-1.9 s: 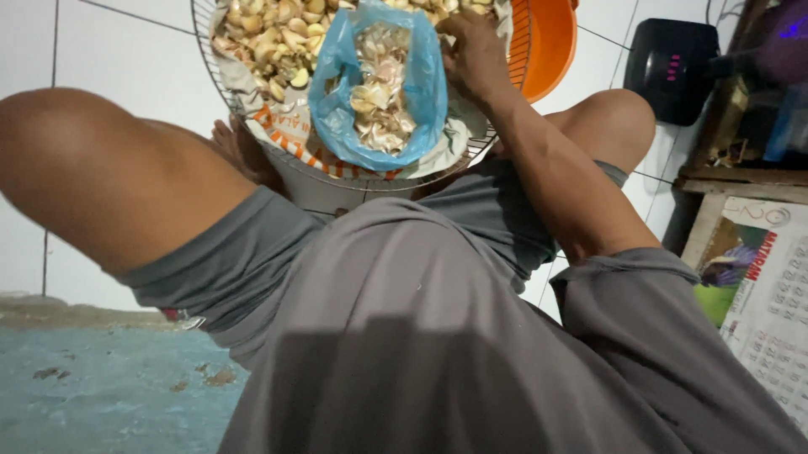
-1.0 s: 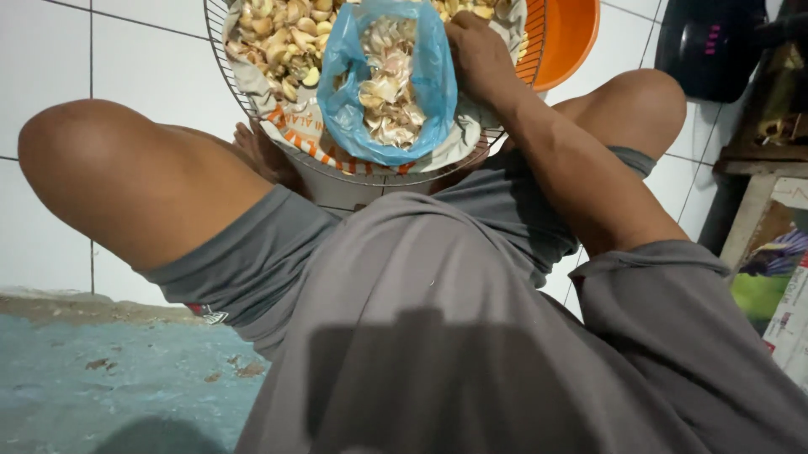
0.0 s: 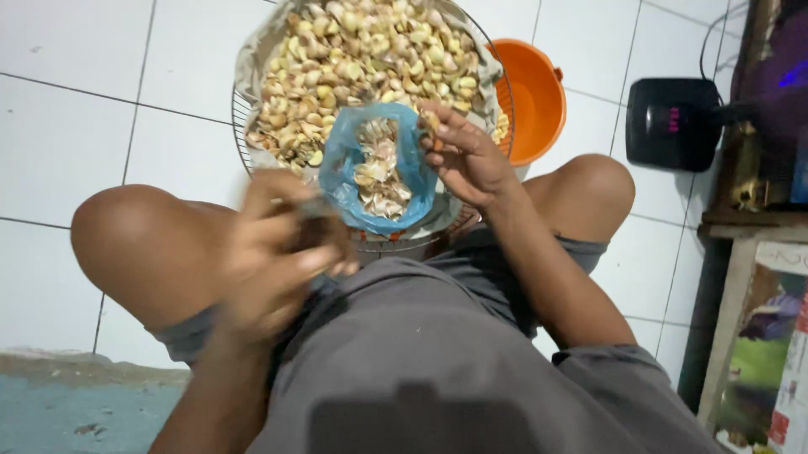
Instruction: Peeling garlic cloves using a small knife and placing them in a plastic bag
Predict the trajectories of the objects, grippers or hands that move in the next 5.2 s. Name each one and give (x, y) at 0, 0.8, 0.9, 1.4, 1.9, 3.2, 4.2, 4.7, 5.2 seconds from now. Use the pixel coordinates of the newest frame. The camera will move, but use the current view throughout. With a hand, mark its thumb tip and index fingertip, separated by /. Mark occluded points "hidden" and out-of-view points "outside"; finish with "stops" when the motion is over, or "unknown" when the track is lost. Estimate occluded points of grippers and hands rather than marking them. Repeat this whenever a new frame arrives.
small dark-bladed knife: (316, 222) (432, 146) (428, 148) (388, 133) (419, 156) (389, 149) (378, 152) (384, 162) (379, 165)
garlic clove: (429, 122) (425, 133) (423, 133) (417, 143) (422, 145) (482, 102) hidden hidden hidden
left hand: (326, 251)/(306, 194) (417, 174)/(418, 128) (414, 172)/(417, 129) (373, 162)/(371, 122) (404, 179)/(407, 140) (382, 171)/(381, 138) (390, 172)/(392, 157) (389, 188)/(388, 158) (388, 170)/(371, 117)
right hand: (436, 133)/(423, 107) (430, 136)/(424, 124) (427, 139)/(422, 126) (423, 149)/(414, 135) (423, 154)/(423, 142) (477, 87)/(469, 73) (476, 50)/(470, 61) (445, 80)/(445, 65) (458, 73)/(458, 67)

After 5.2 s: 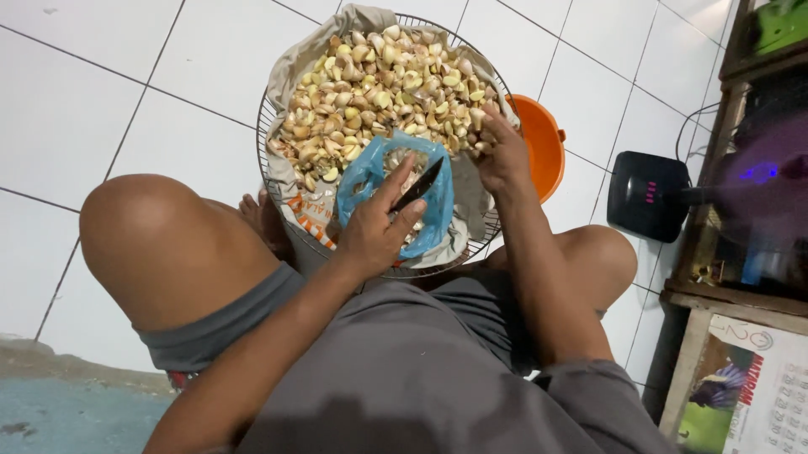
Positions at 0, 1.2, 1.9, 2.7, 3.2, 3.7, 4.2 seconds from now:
small dark-bladed knife: (412, 193) (418, 188) (405, 179) (397, 182) (438, 212) (416, 174) (440, 222)
small handful of garlic cloves: (478, 120) (439, 208) (531, 175) hidden hidden hidden hidden
garlic clove: hidden hidden hidden hidden (450, 185) (433, 210) (443, 203)
left hand: (421, 200)/(412, 148) (413, 198)/(419, 169) (403, 195)/(404, 163) (394, 196)/(390, 162) (437, 223)/(445, 172) (418, 204)/(425, 172) (437, 232)/(443, 190)
right hand: (484, 119)/(483, 113) (443, 211)/(438, 185) (532, 177)/(534, 153) (471, 157)/(470, 151) (463, 191)/(453, 169) (445, 209)/(430, 197) (449, 208)/(444, 195)

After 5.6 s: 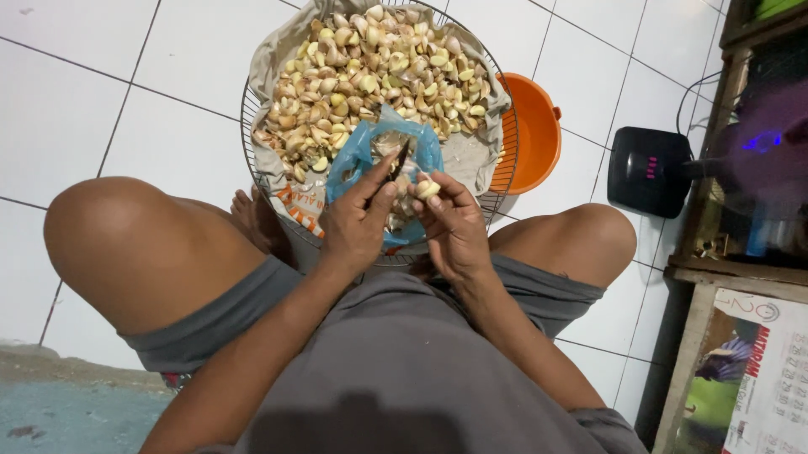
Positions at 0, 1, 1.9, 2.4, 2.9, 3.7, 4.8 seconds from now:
small dark-bladed knife: (395, 168) hidden (397, 181) (409, 197) (416, 187) (425, 201) (426, 194)
small handful of garlic cloves: hidden hidden (453, 170) (434, 190) (427, 203) (426, 191) (428, 212)
left hand: (388, 182)/(390, 151) (387, 203)/(373, 171) (394, 198)/(397, 164) (409, 206)/(415, 176) (407, 207)/(413, 179) (415, 214)/(409, 170) (413, 214)/(425, 185)
right hand: (431, 199)/(435, 175) (441, 135)/(442, 124) (448, 174)/(454, 162) (422, 190)/(432, 183) (436, 198)/(427, 186) (431, 196)/(430, 170) (430, 200)/(423, 187)

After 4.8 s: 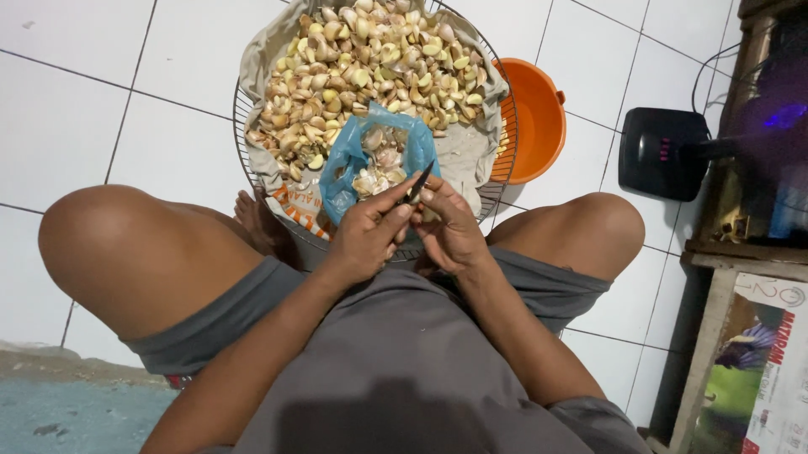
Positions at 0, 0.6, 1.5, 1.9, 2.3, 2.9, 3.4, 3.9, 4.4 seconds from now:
small dark-bladed knife: (415, 189) (381, 171) (371, 168) (388, 178) (413, 199) (421, 199) (397, 186) (416, 199) (410, 189)
small handful of garlic cloves: (420, 207) (463, 182) hidden hidden hidden hidden hidden hidden hidden
garlic clove: hidden hidden hidden (447, 139) (427, 178) (423, 185) stops
left hand: (402, 210)/(414, 180) (377, 189)/(378, 158) (367, 187)/(361, 147) (383, 194)/(383, 155) (409, 218)/(416, 171) (412, 215)/(423, 176) (395, 203)/(396, 160) (404, 213)/(415, 178) (398, 208)/(410, 177)
right hand: (421, 195)/(415, 182) (469, 167)/(465, 150) (432, 139)/(437, 137) (455, 139)/(454, 128) (429, 177)/(422, 161) (429, 188)/(422, 183) (423, 191)/(417, 181) stops

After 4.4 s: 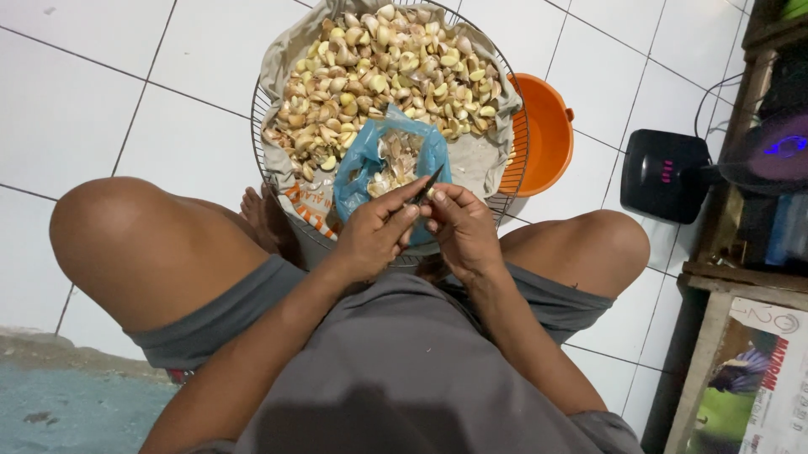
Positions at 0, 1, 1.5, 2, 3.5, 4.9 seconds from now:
small dark-bladed knife: (423, 192) (401, 179) (400, 181) (426, 198) (434, 195) (405, 174)
garlic clove: hidden hidden hidden (438, 179) (436, 206) hidden
left hand: (410, 209)/(424, 180) (394, 197)/(395, 162) (394, 199)/(393, 156) (424, 208)/(431, 163) (421, 206)/(432, 171) (397, 193)/(404, 158)
right hand: (435, 195)/(432, 189) (474, 119)/(479, 105) (460, 132)/(462, 120) (435, 189)/(442, 168) (437, 204)/(442, 179) (430, 110)/(437, 100)

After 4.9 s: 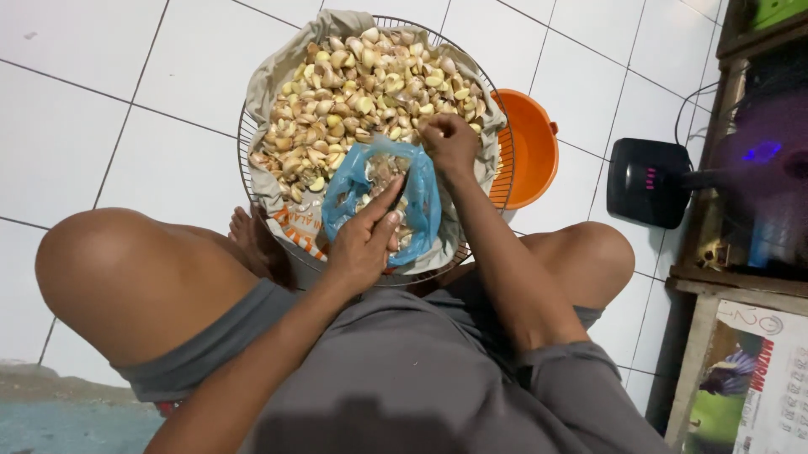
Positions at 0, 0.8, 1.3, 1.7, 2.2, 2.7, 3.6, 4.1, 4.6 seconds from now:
small dark-bladed knife: (398, 197) (411, 210) (408, 205) (381, 189) (385, 202) (384, 201) (415, 208) stops
garlic clove: hidden (425, 210) (416, 212) (456, 194) hidden hidden hidden hidden hidden
garlic clove: hidden hidden hidden hidden hidden hidden (450, 167) (426, 212) (420, 208)
left hand: (390, 215)/(397, 180) (404, 226)/(411, 191) (398, 224)/(407, 195) (379, 212)/(381, 184) (379, 216)/(374, 177) (380, 217)/(376, 176) (404, 225)/(408, 183) (408, 230)/(422, 194) (404, 225)/(417, 194)
right hand: (420, 129)/(427, 119) (414, 214)/(427, 198) (420, 219)/(424, 203) (464, 188)/(451, 170) (413, 138)/(414, 122) (431, 145)/(434, 138) (454, 160)/(454, 150) (429, 203)/(433, 195) (426, 202)/(429, 193)

